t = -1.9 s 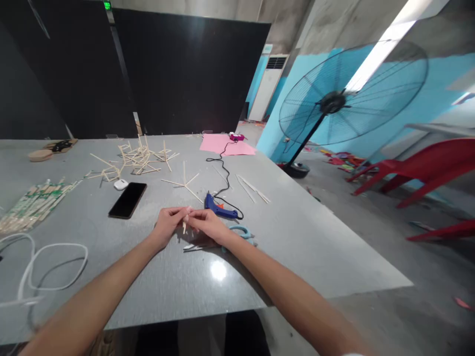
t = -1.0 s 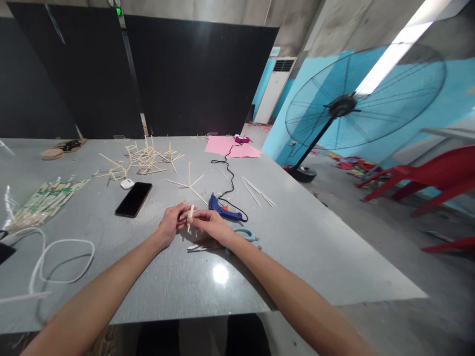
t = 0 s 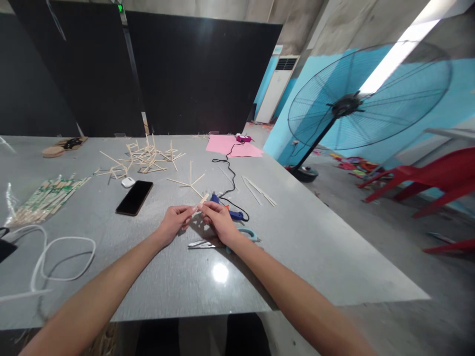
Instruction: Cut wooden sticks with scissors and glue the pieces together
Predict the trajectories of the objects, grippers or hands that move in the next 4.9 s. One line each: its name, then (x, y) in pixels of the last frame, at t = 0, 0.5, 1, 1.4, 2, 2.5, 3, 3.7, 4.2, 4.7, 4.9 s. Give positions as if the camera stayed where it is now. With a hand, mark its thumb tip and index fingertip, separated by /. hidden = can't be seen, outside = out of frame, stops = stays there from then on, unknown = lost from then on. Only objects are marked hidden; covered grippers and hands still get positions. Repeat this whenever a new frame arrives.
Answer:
small bunch of wooden sticks: (200, 203) (201, 204) (201, 204) (201, 204) (201, 203) (189, 205) (189, 206) (197, 212) stops
left hand: (198, 208)/(199, 215) (199, 209)/(200, 215) (199, 208)/(200, 213) (200, 208)/(200, 213) (198, 208)/(198, 209) (199, 206)/(204, 211) (193, 203)/(199, 212) (205, 215)/(210, 224) (205, 212)/(208, 227) (204, 211)/(209, 225) (205, 211)/(209, 221)
right hand: (198, 205)/(199, 208) (201, 202)/(202, 204) (205, 199)/(205, 201) (204, 199)/(205, 202) (207, 197)/(208, 201) (199, 207)/(199, 209) (192, 212)/(195, 220) (197, 207)/(199, 212) stops

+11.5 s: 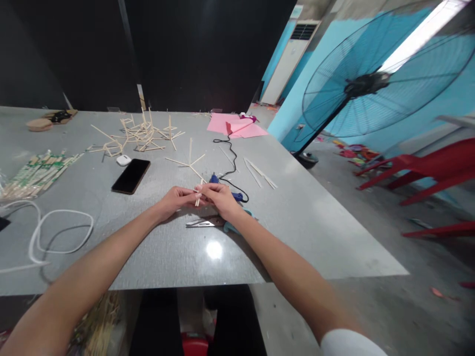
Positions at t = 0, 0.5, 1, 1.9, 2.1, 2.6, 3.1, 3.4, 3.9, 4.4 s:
small bunch of wooden sticks: (199, 195) (199, 193) (197, 192) (190, 186) (190, 186) (189, 185) (202, 197) (210, 212) (189, 214) (196, 224)
scissors with light blue handles: (223, 222) (223, 222) (223, 222) (222, 225) (223, 224) (234, 226) (243, 236) (247, 242) stops
left hand: (202, 197)/(207, 201) (202, 197)/(206, 200) (201, 196)/(204, 199) (193, 189)/(196, 193) (193, 188)/(195, 191) (194, 187)/(195, 190) (206, 201)/(209, 205) (213, 221)/(216, 222) (194, 218)/(193, 224) (195, 231)/(193, 235)
right hand: (196, 187)/(197, 193) (197, 187)/(196, 192) (195, 186)/(196, 194) (242, 228)/(234, 220) (236, 241)/(232, 228) (246, 243)/(244, 234) (238, 219)/(234, 218) (210, 208)/(210, 214) (193, 207)/(200, 214) (198, 222)/(204, 228)

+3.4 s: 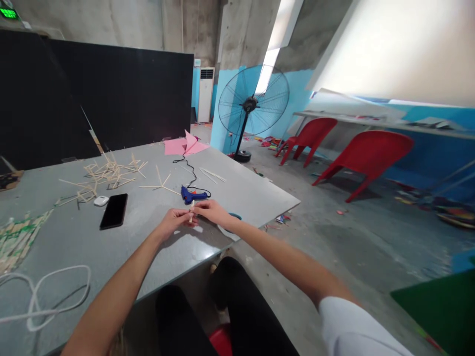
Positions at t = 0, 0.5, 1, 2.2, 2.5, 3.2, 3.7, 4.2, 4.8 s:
small bunch of wooden sticks: (191, 212) (178, 220) (185, 225) (185, 223) (185, 223) (186, 222) (187, 222) (188, 227) (189, 226)
left hand: (196, 215)/(198, 217) (183, 219)/(183, 226) (187, 228)/(186, 234) (183, 229)/(187, 225) (185, 227)/(188, 228) (184, 226)/(189, 228) (184, 228)/(188, 229) (189, 228)/(192, 233) (188, 228)/(190, 234)
right hand: (190, 208)/(192, 214) (179, 214)/(186, 218) (186, 223)/(192, 227) (189, 220)/(195, 222) (189, 220)/(195, 222) (187, 219)/(191, 222) (190, 219)/(190, 225) (191, 225)/(193, 227) (189, 229)/(193, 230)

